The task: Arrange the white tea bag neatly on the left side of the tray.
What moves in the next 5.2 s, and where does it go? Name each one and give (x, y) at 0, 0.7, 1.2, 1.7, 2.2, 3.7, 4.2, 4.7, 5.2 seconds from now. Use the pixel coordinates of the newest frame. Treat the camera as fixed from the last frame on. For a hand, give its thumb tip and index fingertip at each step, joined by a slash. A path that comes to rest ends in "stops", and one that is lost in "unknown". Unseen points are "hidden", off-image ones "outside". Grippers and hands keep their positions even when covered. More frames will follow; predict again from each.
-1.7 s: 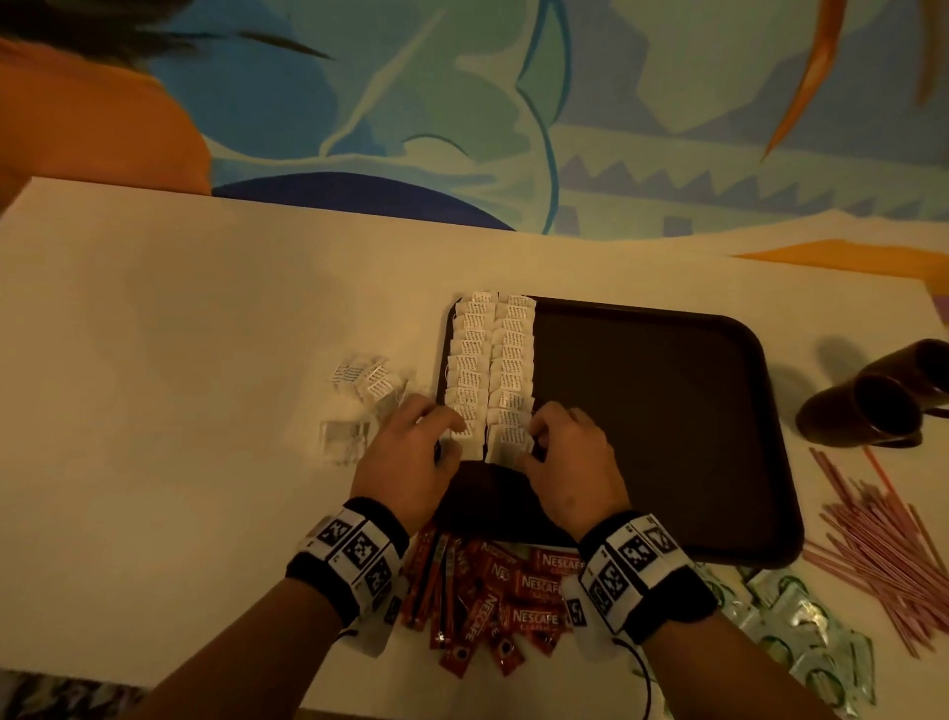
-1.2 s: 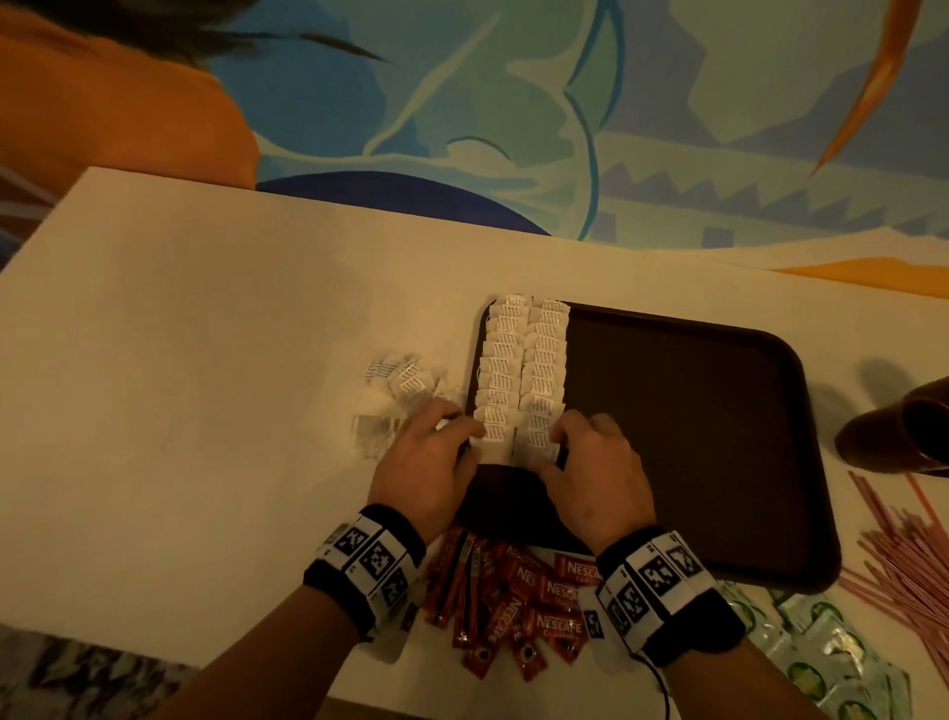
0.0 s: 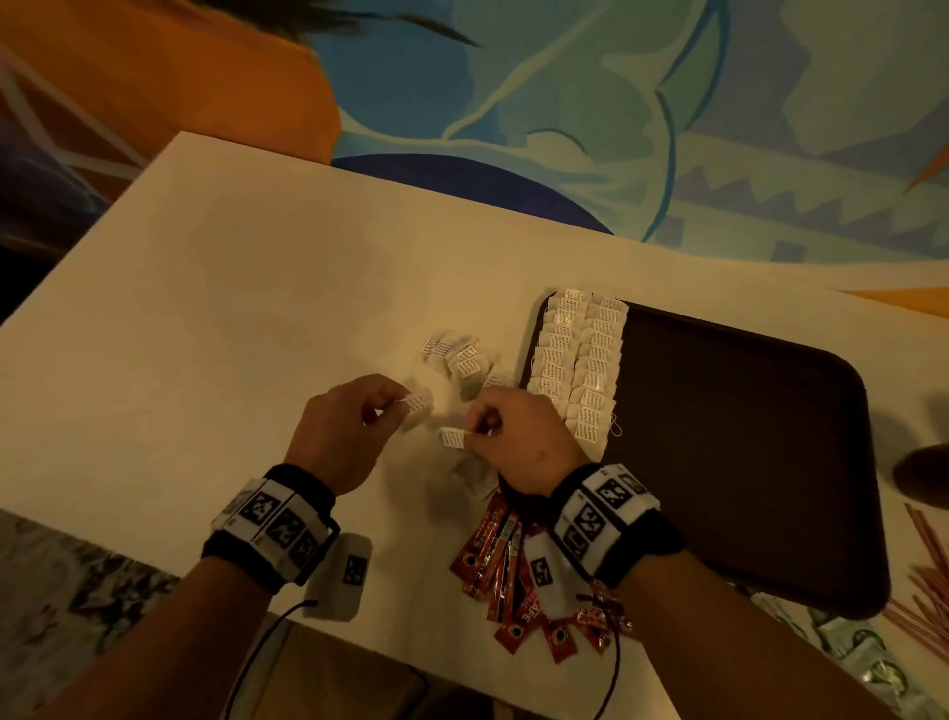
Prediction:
white tea bag: (415, 404) (544, 457) (537, 447) (541, 449) (533, 447) (533, 447) hidden hidden hidden
white tea bag: (455, 438) (599, 475) (578, 457) (572, 452) hidden (583, 456) hidden hidden hidden
white tea bag: (467, 364) (467, 364) (467, 364) (467, 364) (465, 363) (543, 471) (539, 468) (541, 466) (531, 465)
white tea bag: (497, 380) (497, 380) (497, 380) (497, 380) (497, 380) (585, 495) (577, 477) (568, 471) hidden
left hand: (404, 402)/(407, 403) (539, 449)/(544, 440) (534, 433)/(544, 426) (533, 449)/(547, 439) (461, 378)/(465, 367) (538, 462)/(547, 457) (535, 452)/(543, 445) (531, 471)/(540, 463) (445, 360)/(444, 350)
right hand: (466, 437)/(466, 430) (610, 467)/(610, 461) (595, 446)/(598, 446) (573, 467)/(579, 456) (523, 396)/(529, 380) (581, 490)/(593, 489) (575, 471)/(592, 463) (566, 484)/(576, 477) (507, 378)/(512, 362)

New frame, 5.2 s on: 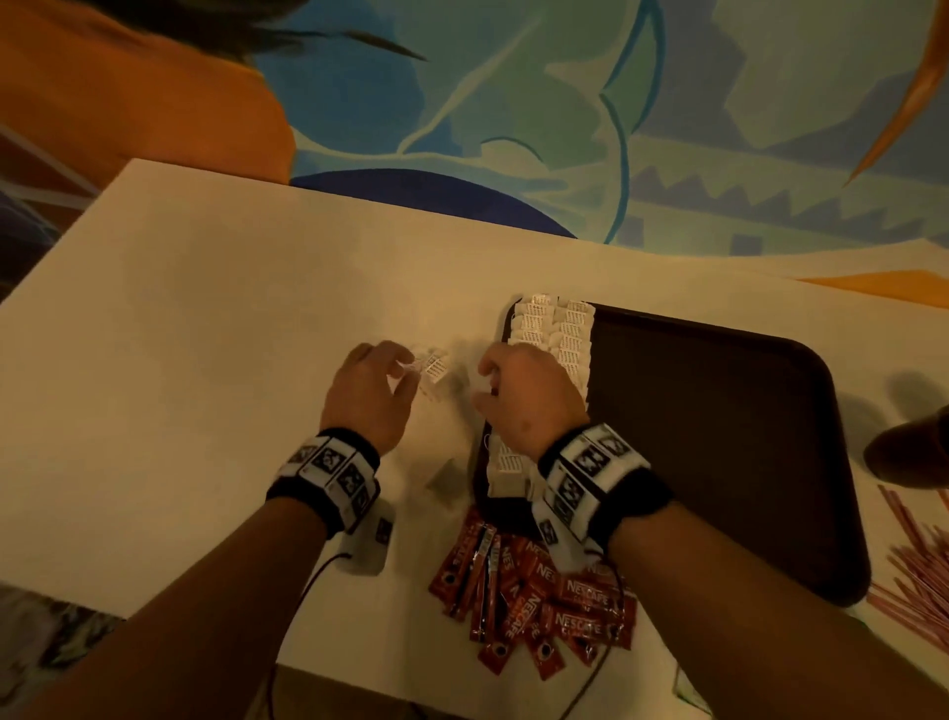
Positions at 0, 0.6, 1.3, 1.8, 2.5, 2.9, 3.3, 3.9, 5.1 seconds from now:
white tea bag: (406, 367) (425, 382) (491, 462) (549, 504) (525, 472) (531, 475) (540, 492) (515, 478) (515, 444)
white tea bag: (434, 368) (442, 379) (521, 471) (575, 462) (564, 453) (568, 443) (586, 438) (607, 406) (597, 435)
left hand: (413, 374)/(412, 363) (436, 381)/(427, 380) (482, 446)/(475, 449) (557, 488)/(567, 481) (529, 454)/(542, 453) (540, 472)/(547, 461) (548, 487)/(557, 477) (522, 473)/(533, 454) (513, 436)/(525, 409)
right hand: (476, 388)/(481, 371) (452, 373)/(449, 370) (538, 471)/(542, 456) (573, 460)/(570, 441) (571, 455)/(579, 453) (574, 449)/(593, 448) (578, 437)/(594, 437) (608, 424)/(624, 404) (599, 449)/(602, 423)

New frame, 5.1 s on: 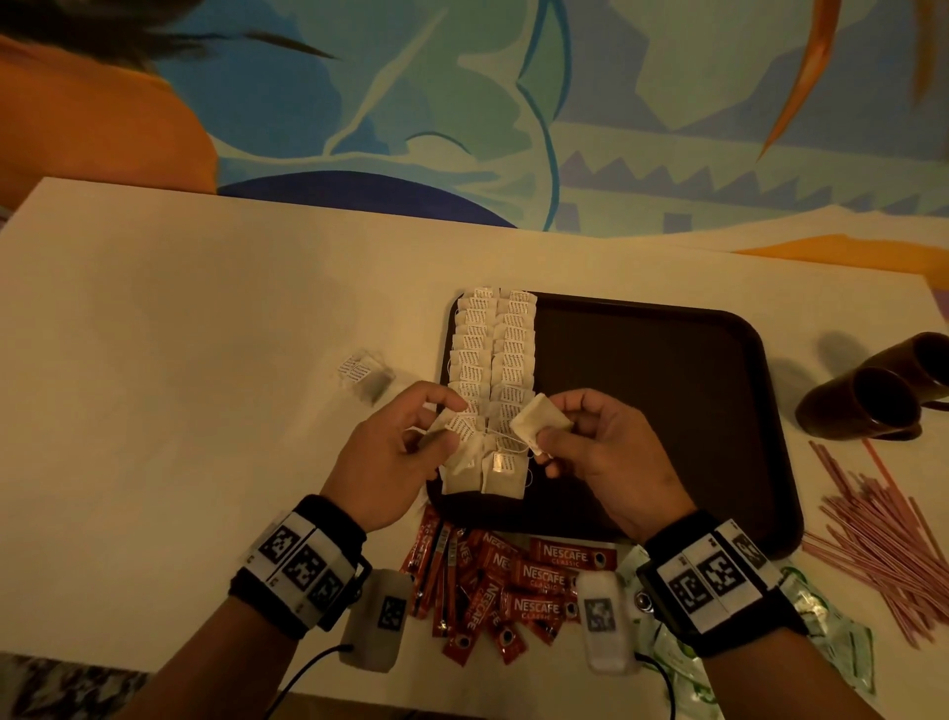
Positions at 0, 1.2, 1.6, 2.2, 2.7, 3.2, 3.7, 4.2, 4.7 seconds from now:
white tea bag: (458, 441) (460, 450) (478, 468) (480, 473) (467, 481) (467, 489) stops
white tea bag: (538, 423) (529, 430) (523, 433) (520, 468) (508, 480) (542, 473) (507, 490) (505, 502) (499, 489)
left hand: (454, 433)/(463, 405) (470, 457)/(475, 438) (487, 471)/(481, 452) (485, 467)/(491, 451) (476, 449)/(477, 437) (467, 465)/(465, 457) (464, 475)/(470, 464) (460, 470)/(469, 464) (454, 472)/(464, 460)
right hand: (540, 437)/(541, 411) (501, 432)/(506, 437) (496, 430)/(499, 434) (497, 479)/(493, 475) (485, 495)/(483, 489) (512, 484)/(518, 468) (488, 505)/(503, 469) (504, 499)/(521, 491) (499, 484)/(511, 458)

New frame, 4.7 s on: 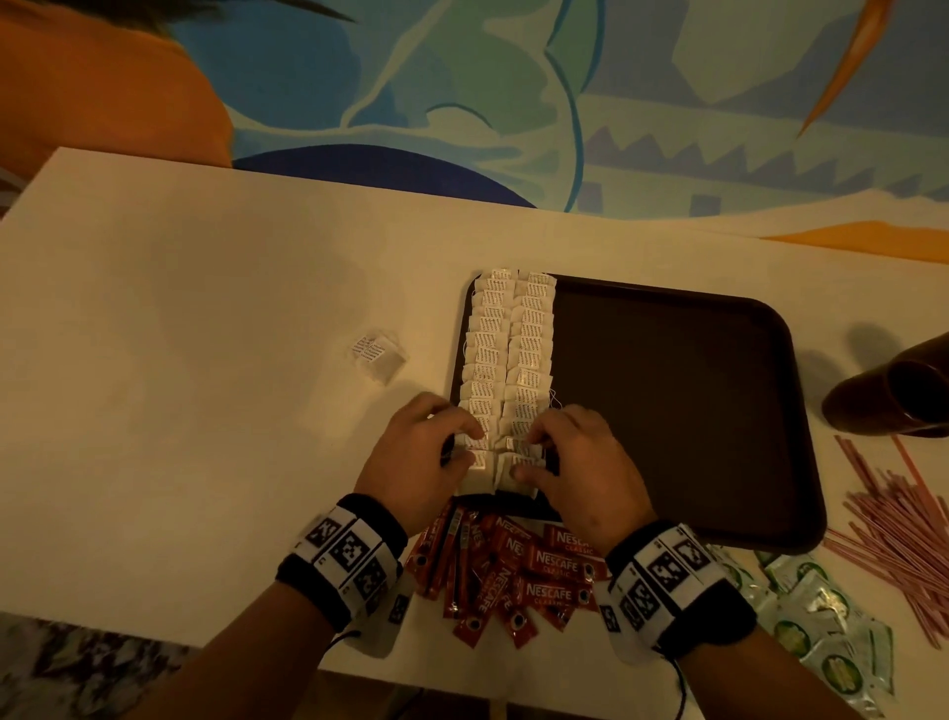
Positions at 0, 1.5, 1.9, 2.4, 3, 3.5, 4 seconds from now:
white tea bag: (476, 472) (486, 450) (471, 443) (471, 443) (471, 443) (471, 443) hidden
white tea bag: (515, 474) (510, 447) (508, 456) hidden hidden hidden hidden
white tea bag: (380, 358) (380, 358) (380, 358) (376, 358) (330, 419) (463, 496) (482, 469)
white tea bag: hidden hidden hidden hidden (370, 364) (517, 483) (517, 473)
left hand: (469, 455)/(479, 444) (479, 456)/(481, 450) (405, 383)/(399, 378) (381, 362)/(365, 363) (338, 410)/(328, 418) (468, 479)/(469, 471) (480, 453)/(487, 443)
right hand: (514, 468)/(527, 443) (515, 464)/(522, 452) (479, 421)/(498, 407) (407, 361)/(418, 353) (360, 355)/(370, 342) (514, 474)/(515, 467) (518, 465)/(528, 453)

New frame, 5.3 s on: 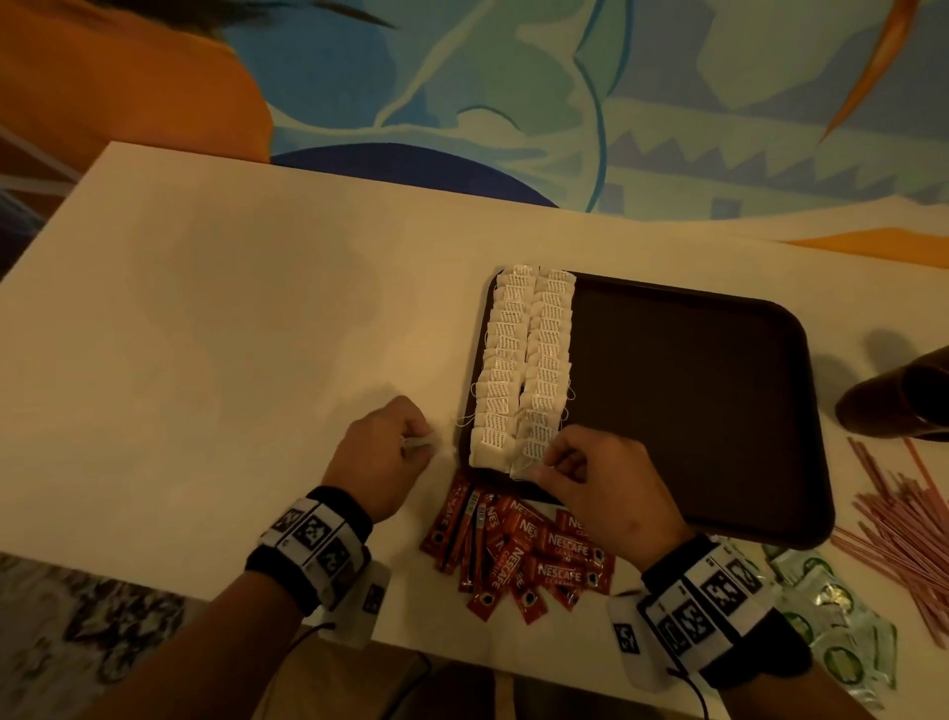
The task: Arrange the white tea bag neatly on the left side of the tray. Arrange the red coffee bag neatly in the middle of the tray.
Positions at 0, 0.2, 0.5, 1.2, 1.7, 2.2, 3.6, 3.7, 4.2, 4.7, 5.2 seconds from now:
white tea bag: (420, 442) (468, 427) (519, 453) (509, 471) (513, 466) stops
bunch of red coffee sachets: (466, 531) (466, 531) (466, 531) (466, 531) (466, 531) (466, 531) (488, 527) (486, 527) (465, 519) (500, 450) (571, 436)
red Nescafe coffee sachet: hidden hidden hidden hidden hidden hidden (533, 544) (529, 539) (520, 542) (549, 440) (592, 456)
left hand: (433, 448)/(424, 436) (474, 434)/(473, 422) (515, 460)/(521, 442) (486, 468)/(492, 459) (496, 471)/(499, 468) (502, 465)/(498, 465) (488, 550)/(471, 487) (484, 551)/(468, 485) (455, 531)/(441, 499) (540, 471)/(560, 454) (615, 410)/(632, 432)
right hand: (528, 468)/(542, 466) (515, 435)/(519, 462) (528, 428)/(527, 421) (515, 463)/(506, 453) (515, 462)/(520, 441) (517, 470)/(522, 465) (537, 565)/(542, 525) (537, 565)/(542, 526) (543, 565)/(552, 524) (551, 472)/(547, 472) (574, 475)/(582, 459)

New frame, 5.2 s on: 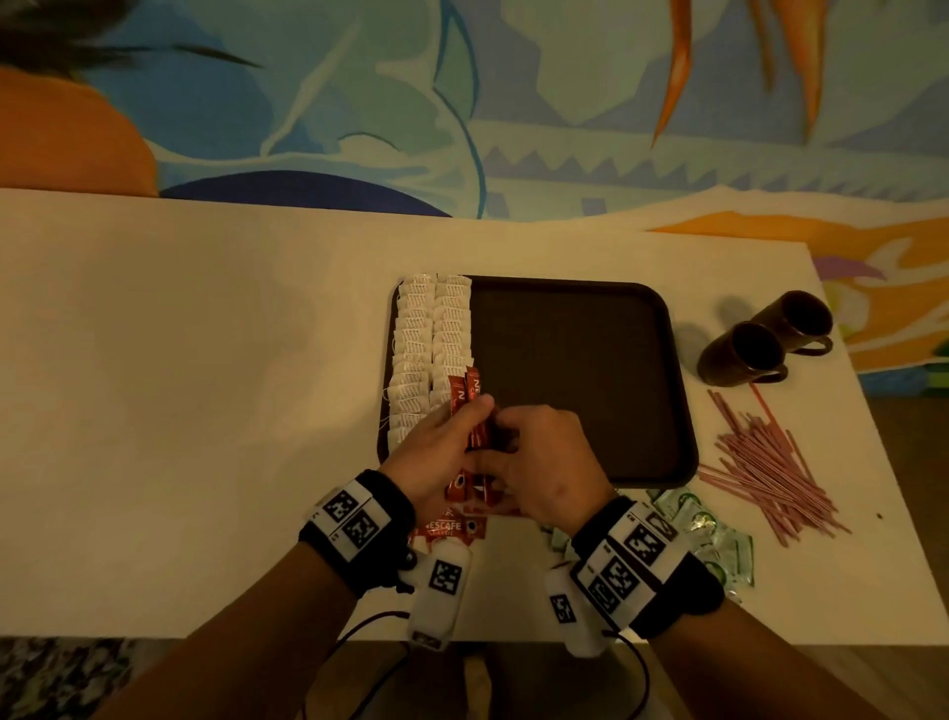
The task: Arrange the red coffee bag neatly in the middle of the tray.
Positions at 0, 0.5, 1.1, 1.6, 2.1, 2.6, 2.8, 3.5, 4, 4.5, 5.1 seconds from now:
bunch of red coffee sachets: (466, 423) (476, 395) (462, 369) (469, 351) (464, 345) (424, 340) (407, 344) (403, 349) (426, 348) (463, 354) (452, 331)
red Nescafe coffee sachet: (480, 438) (544, 405) (519, 388) (532, 364) (526, 355) (517, 318) (510, 306) (487, 291) (491, 278) (508, 275) (508, 275)
red Nescafe coffee sachet: hidden hidden hidden hidden hidden hidden hidden (418, 336) (437, 330) (492, 336) (522, 371)
left hand: (493, 395)/(510, 412) (502, 379)/(509, 387) (497, 375)/(485, 387) (498, 359)/(491, 369) (493, 352)/(484, 371) (455, 351)/(449, 367) (439, 359)/(435, 373) (434, 367)/(432, 368) (448, 354)/(456, 348) (493, 366)/(498, 363) (488, 344)/(483, 348)
right hand: (466, 456)/(473, 442) (526, 401)/(525, 398) (539, 396)/(540, 405) (561, 368)/(557, 367) (562, 351)/(559, 352) (532, 316)/(537, 317) (525, 305)/(539, 294) (500, 331)/(485, 292) (487, 298)/(476, 269) (508, 316)/(508, 313) (508, 355)/(505, 330)

